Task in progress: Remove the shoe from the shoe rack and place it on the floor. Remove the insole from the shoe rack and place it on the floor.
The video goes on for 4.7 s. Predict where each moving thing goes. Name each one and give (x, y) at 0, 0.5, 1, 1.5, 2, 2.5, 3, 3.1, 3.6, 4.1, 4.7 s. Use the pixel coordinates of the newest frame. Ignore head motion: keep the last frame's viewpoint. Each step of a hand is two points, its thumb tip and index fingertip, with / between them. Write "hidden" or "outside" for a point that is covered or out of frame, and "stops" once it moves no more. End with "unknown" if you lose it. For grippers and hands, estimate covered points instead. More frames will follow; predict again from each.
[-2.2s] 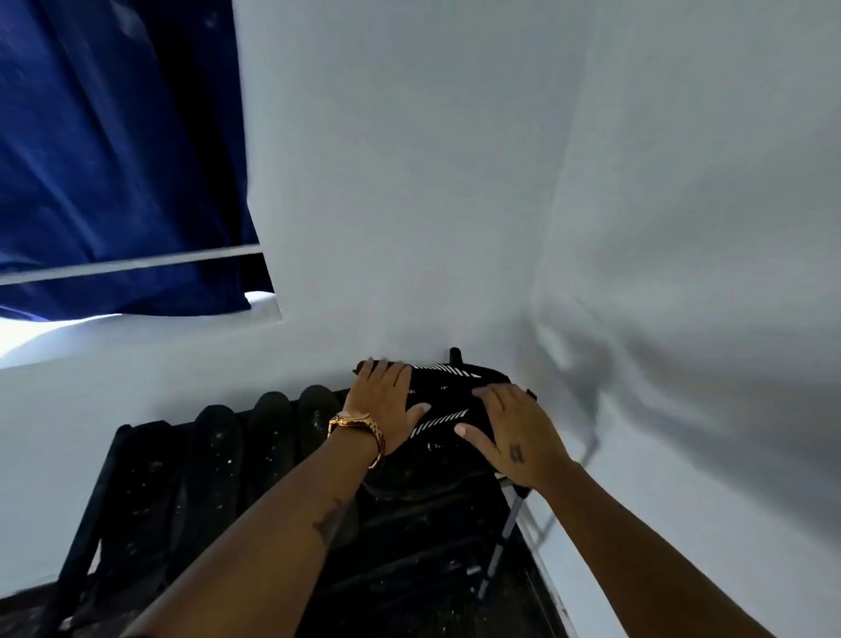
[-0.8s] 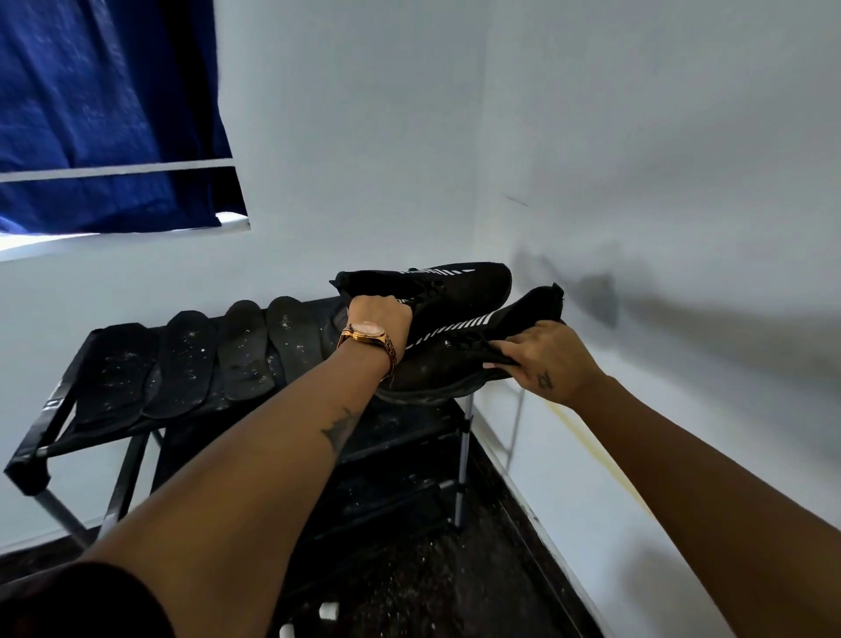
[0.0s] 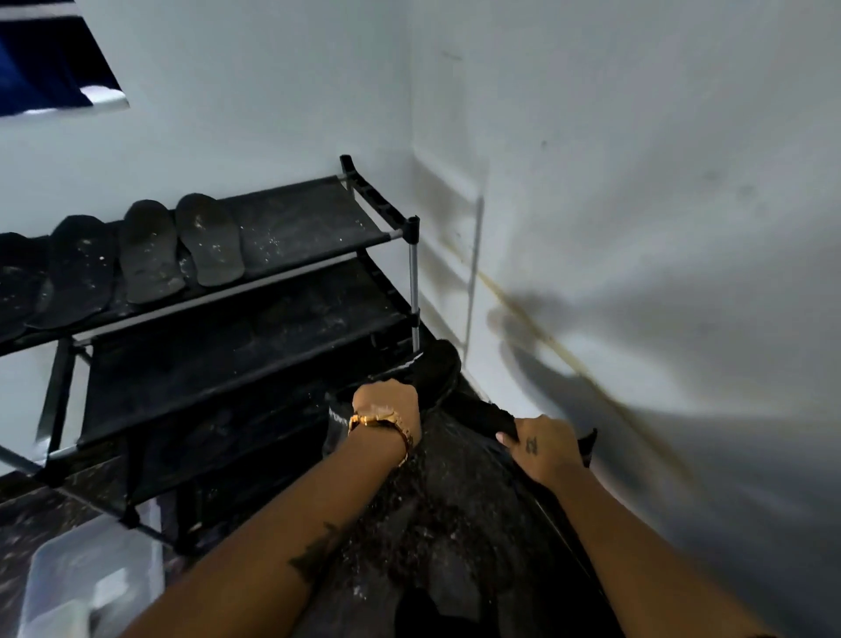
black sneaker with white stripes: (410, 379) (418, 438) (430, 455) (432, 457) (427, 468) stops
black sneaker with white stripes: (506, 424) (481, 460) (486, 456) (478, 461) (469, 500) stops
black insole with ridged heel: (16, 283) (16, 283) (16, 283) (16, 283) (16, 283) (16, 283) (16, 283) (16, 283) outside outside (76, 610)
black insole: (75, 271) (75, 271) (75, 271) (75, 271) (75, 271) (75, 271) (75, 271) (75, 271) (53, 275) (17, 346) (133, 542)
left hand: (407, 408)/(401, 403) (420, 467)/(420, 468) (439, 479)/(440, 480) (459, 476)/(449, 480) (421, 405)/(389, 381) (157, 287)/(105, 254) outside outside outside outside outside
right hand: (497, 424)/(518, 429) (482, 463)/(491, 467) (492, 473)/(499, 464) (464, 471)/(482, 474) (431, 393)/(448, 388) (189, 287)/(228, 274) (80, 305)/(67, 310) (80, 305)/(67, 308) (82, 291)/(68, 289) (89, 386)/(65, 377) (206, 545)/(182, 541)

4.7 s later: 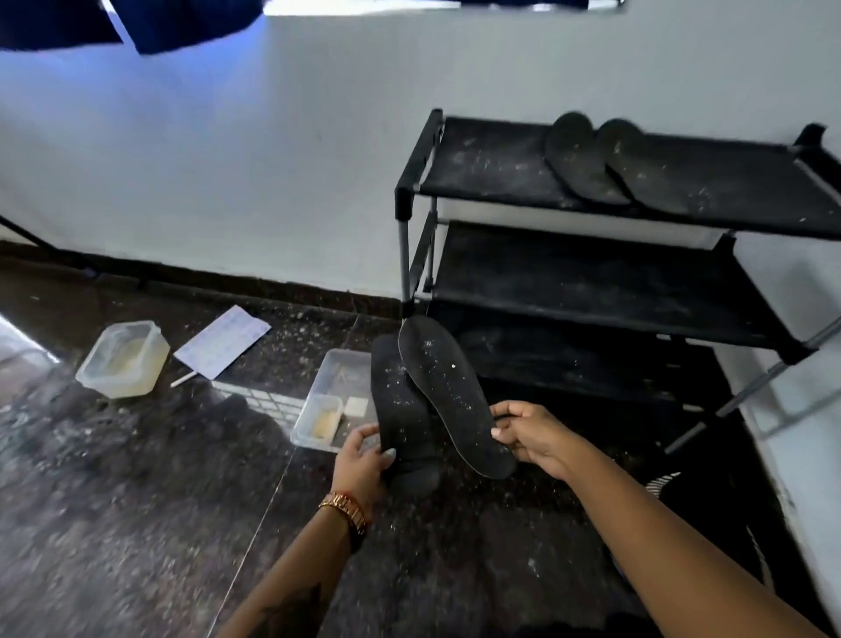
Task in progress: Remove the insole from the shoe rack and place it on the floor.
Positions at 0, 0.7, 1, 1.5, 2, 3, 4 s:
black insole with ridged heel: (399, 414) (415, 488) (412, 489) (455, 517) stops
black insole: (453, 395) (451, 481) (450, 489) (458, 496) stops
dark grey insole: (582, 159) (582, 159) (582, 159) (582, 159) (582, 159) (587, 156) (641, 339)
dark grey insole: (644, 166) (644, 166) (644, 166) (644, 166) (644, 166) (639, 163) (695, 353)
left hand: (391, 455)/(388, 431) (408, 533)/(405, 512) (410, 525)/(402, 528) (421, 479)/(399, 487) (471, 358)/(443, 358) (601, 182)/(562, 183) (639, 388)/(612, 363)
right hand: (496, 435)/(482, 419) (480, 513)/(470, 500) (473, 516)/(471, 512) (475, 457)/(477, 465) (509, 354)/(503, 367) (655, 188)/(680, 189) (712, 408)/(717, 393)

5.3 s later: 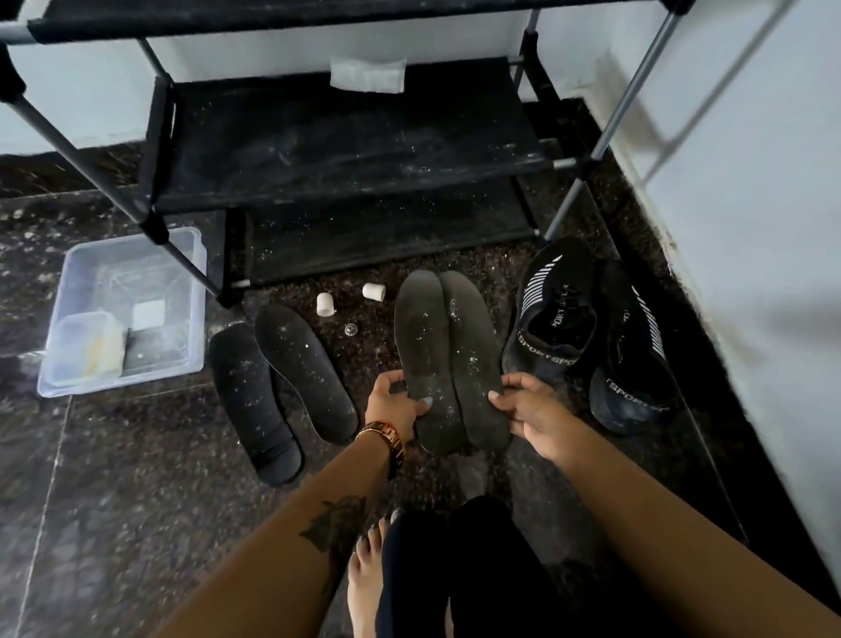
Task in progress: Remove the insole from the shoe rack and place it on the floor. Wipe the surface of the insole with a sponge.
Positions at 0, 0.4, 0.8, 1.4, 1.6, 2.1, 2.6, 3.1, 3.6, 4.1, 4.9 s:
black insole with ridged heel: (252, 401) (252, 401) (252, 401) (252, 401) (252, 401) (252, 401) (252, 401) (252, 401) (252, 401) (252, 401) (161, 359)
dark grey insole: (427, 360) (411, 356) (402, 359) (213, 425) stops
dark grey insole: (474, 358) (466, 357) (462, 356) (455, 311) stops
small beige sponge: (100, 354) (100, 354) (100, 354) (100, 354) (100, 354) (100, 354) (129, 337) (160, 319) (192, 300) (265, 399) (198, 329)
left hand: (431, 402)/(411, 378) (426, 397)/(403, 379) (422, 384)/(388, 376) (299, 335)/(264, 327) (209, 324)/(167, 319) (94, 350)/(40, 347) (88, 366)/(41, 352) (92, 369)/(44, 351) (156, 357)/(128, 339) (222, 414)/(215, 406) (148, 376)/(140, 363)
right hand: (486, 398)/(492, 386) (476, 393)/(482, 383) (473, 384)/(487, 379) (363, 298)/(365, 307) (251, 271)/(257, 289) (91, 312)/(115, 320) (73, 344)/(78, 339) (67, 342)/(78, 345) (189, 302)/(177, 290) (253, 399)/(257, 399) (194, 326)/(185, 320)

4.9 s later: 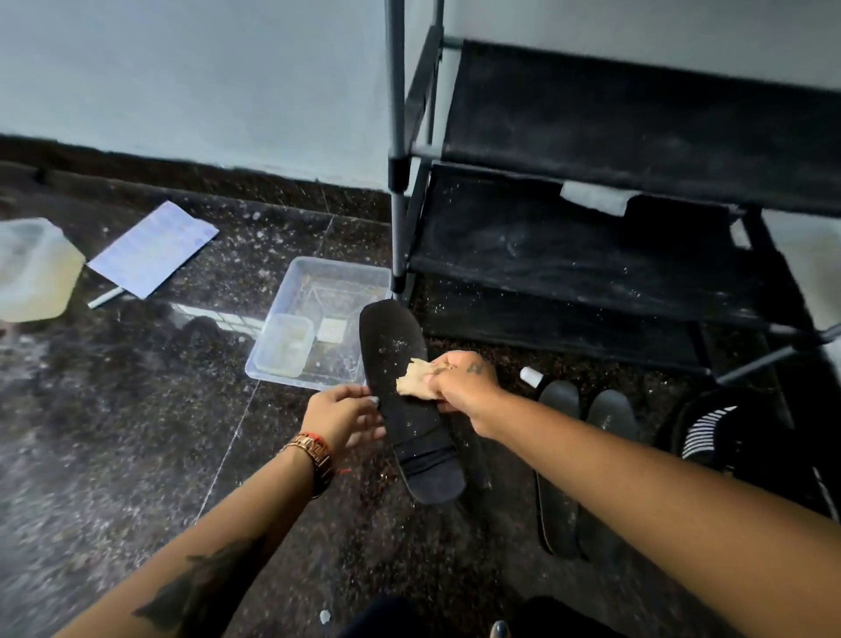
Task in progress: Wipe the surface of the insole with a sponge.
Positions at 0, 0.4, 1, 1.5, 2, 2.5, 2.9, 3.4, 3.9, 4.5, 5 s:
black insole with ridged heel: (407, 405) (399, 363) (420, 430) (423, 437) (425, 437) (431, 444) (420, 442) (419, 441) (412, 443) (408, 434) (400, 431)
small beige sponge: (418, 379) (412, 320) (440, 368) (360, 295) (399, 256) (426, 264) (408, 279) (438, 258) (421, 251) (459, 264) (429, 270)
left hand: (376, 408)/(378, 397) (356, 320)/(362, 325) (311, 248)/(450, 262) (349, 260)/(453, 281) (361, 269)/(443, 288) (369, 281)/(444, 298) (363, 284)/(429, 296) (375, 272)/(443, 288) (379, 279)/(438, 282) (379, 279)/(437, 303) (360, 271)/(423, 290)
right hand: (425, 379)/(421, 372) (424, 317)/(421, 308) (442, 374)/(444, 354) (384, 309)/(339, 300) (418, 271)/(386, 255) (438, 281)/(415, 267) (421, 293)/(396, 281) (447, 288)/(428, 250) (428, 283)/(412, 235) (472, 284)/(452, 245) (441, 276)/(414, 260)

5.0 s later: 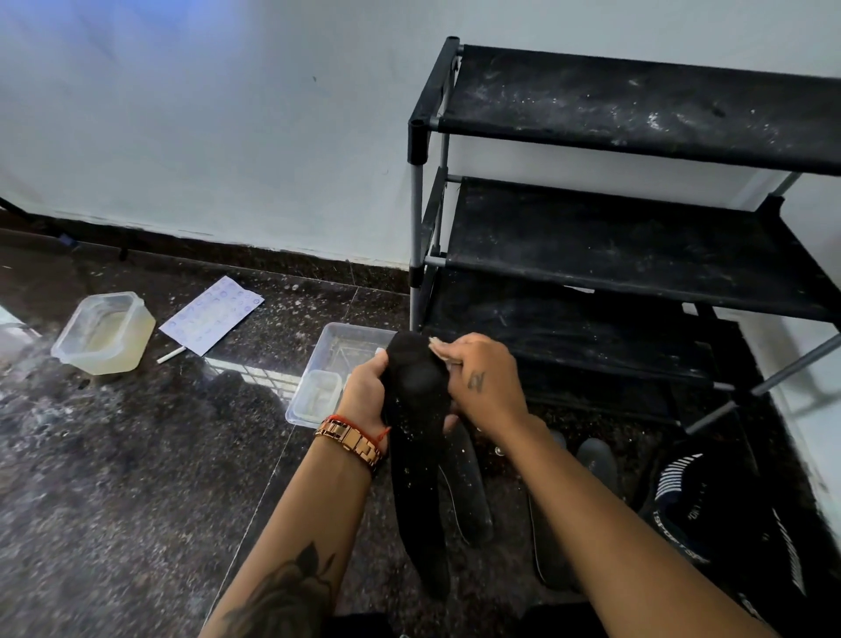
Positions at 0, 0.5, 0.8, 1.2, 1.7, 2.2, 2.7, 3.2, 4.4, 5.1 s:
black insole with ridged heel: (417, 454) (423, 466) (423, 443) (418, 447) (415, 452) (418, 455) (424, 442) (429, 436) (421, 395) (416, 405)
small beige sponge: (436, 345) (399, 371) (462, 333) (410, 356) (398, 360) (395, 353) (424, 328) (452, 329) (466, 321) (427, 320)
left hand: (391, 346)/(432, 359) (390, 336)/(442, 355) (395, 330)/(443, 348) (384, 332)/(435, 348) (385, 336)/(428, 345) (389, 338)/(431, 346) (391, 338)/(438, 347) (391, 334)/(438, 345) (405, 336)/(444, 355) (417, 334)/(459, 345)
right hand: (444, 349)/(426, 338) (409, 397)/(383, 363) (461, 373)/(455, 331) (415, 364)/(395, 345) (402, 376)/(382, 356) (402, 375)/(380, 349) (435, 353)/(417, 325) (460, 355)/(437, 321) (477, 341)/(459, 312) (429, 344)/(415, 314)

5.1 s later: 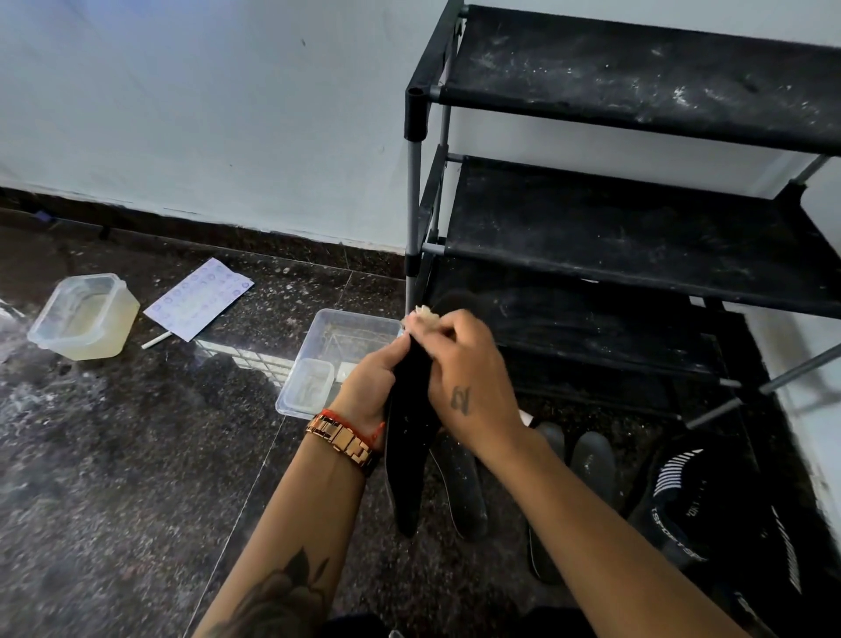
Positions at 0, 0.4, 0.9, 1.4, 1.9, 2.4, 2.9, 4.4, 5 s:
black insole with ridged heel: (411, 408) (419, 399) (419, 394) (417, 395) (418, 394) (421, 391) (420, 392) (405, 399) (404, 398)
small beige sponge: (424, 316) (482, 310) (475, 306) (472, 303) (487, 310) (495, 330) (498, 327) (390, 357) (390, 352)
left hand: (414, 331)/(458, 344) (414, 330)/(447, 345) (402, 328)/(438, 333) (402, 328)/(436, 319) (399, 332)/(432, 336) (405, 335)/(435, 326) (404, 336)/(431, 340) (376, 322)/(433, 346) (373, 323)/(416, 347)
right hand: (426, 343)/(411, 308) (484, 332)/(477, 295) (483, 331)/(471, 293) (478, 332)/(467, 288) (488, 332)/(480, 301) (499, 349)/(498, 319) (501, 348)/(502, 306) (389, 363)/(378, 350) (399, 371)/(378, 351)

